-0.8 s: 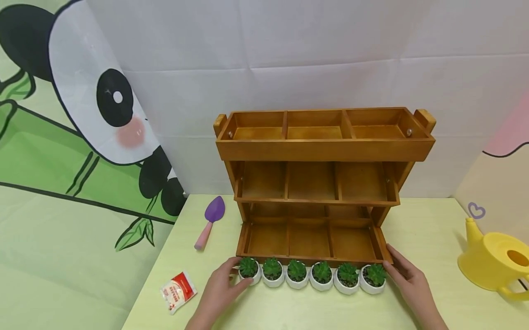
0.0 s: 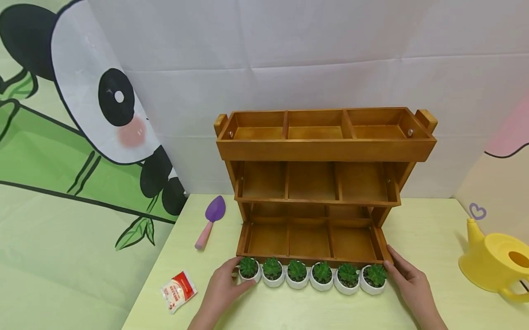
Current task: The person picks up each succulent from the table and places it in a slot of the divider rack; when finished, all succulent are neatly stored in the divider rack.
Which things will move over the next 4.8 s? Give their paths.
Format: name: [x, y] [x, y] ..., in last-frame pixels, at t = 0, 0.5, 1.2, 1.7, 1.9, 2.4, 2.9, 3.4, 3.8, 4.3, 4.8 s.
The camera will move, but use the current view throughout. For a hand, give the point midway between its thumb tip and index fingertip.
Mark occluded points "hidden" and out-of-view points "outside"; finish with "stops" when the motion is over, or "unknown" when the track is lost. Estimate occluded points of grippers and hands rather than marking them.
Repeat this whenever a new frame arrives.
small succulent in white pot: [250, 270] [249, 270] [249, 271] [248, 271] [248, 271] [246, 270] [245, 266] [244, 258] [247, 247] [255, 236] [263, 233]
left hand: [243, 269] [243, 269] [243, 270] [242, 270] [242, 271] [240, 268] [238, 264] [238, 258] [240, 247] [249, 235] [256, 232]

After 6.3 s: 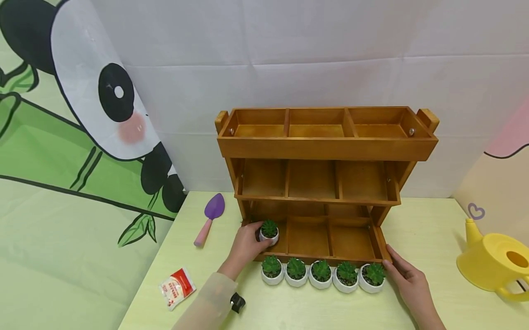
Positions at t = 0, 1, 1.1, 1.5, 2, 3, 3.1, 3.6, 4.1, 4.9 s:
left hand: [261, 231] [260, 233] [260, 233] [258, 234] [253, 238] [250, 250] [250, 252] [254, 260] [261, 263] [267, 267]

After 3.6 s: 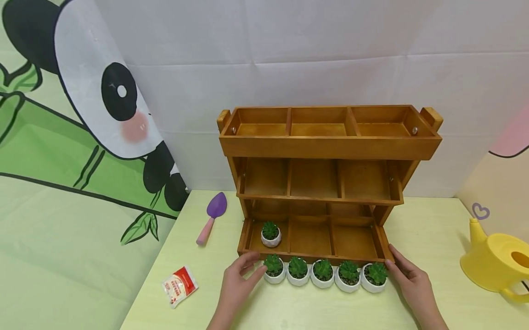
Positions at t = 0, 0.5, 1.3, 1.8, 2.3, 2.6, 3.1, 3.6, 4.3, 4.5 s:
small succulent in white pot: [274, 269] [274, 269] [274, 268] [274, 269] [274, 268] [273, 269] [273, 269] [273, 267] [272, 259] [272, 255]
left hand: [256, 259] [263, 262] [269, 266] [268, 267] [270, 268] [270, 268] [268, 267] [268, 265] [267, 256] [267, 252]

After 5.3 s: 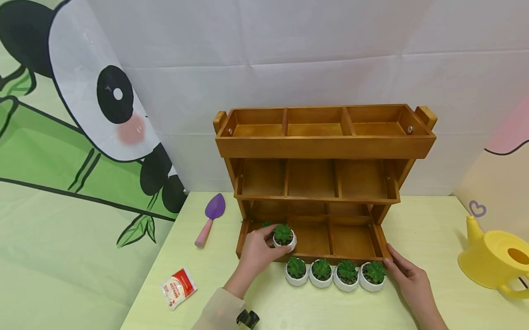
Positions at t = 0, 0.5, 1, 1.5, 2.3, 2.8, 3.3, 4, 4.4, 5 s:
small succulent in white pot: [284, 238] [293, 233] [302, 233] [309, 235] stops
left hand: [279, 236] [289, 231] [297, 232] [304, 233] [307, 235] [306, 234] [306, 234] [299, 230] [295, 234] [291, 244]

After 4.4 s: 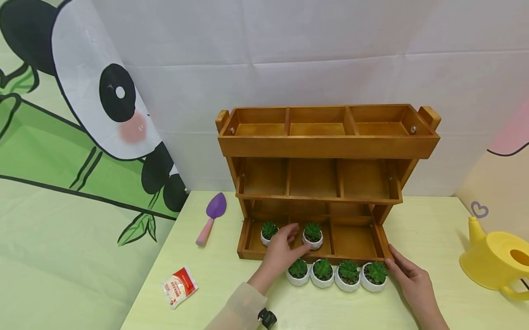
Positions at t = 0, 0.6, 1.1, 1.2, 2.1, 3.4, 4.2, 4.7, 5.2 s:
left hand: [296, 234] [293, 244] [290, 255] [290, 257] [290, 266] [294, 272] [293, 271] [292, 268] [290, 263]

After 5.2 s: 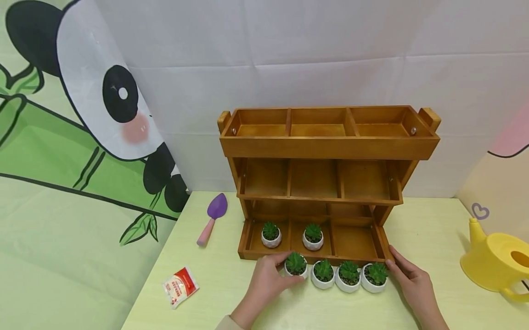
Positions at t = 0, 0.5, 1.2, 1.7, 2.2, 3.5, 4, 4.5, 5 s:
small succulent in white pot: [296, 266] [301, 252] [318, 241] [331, 238] [342, 237] [358, 238] stops
left hand: [291, 264] [297, 250] [313, 238] [327, 236] [338, 236] [353, 238] stops

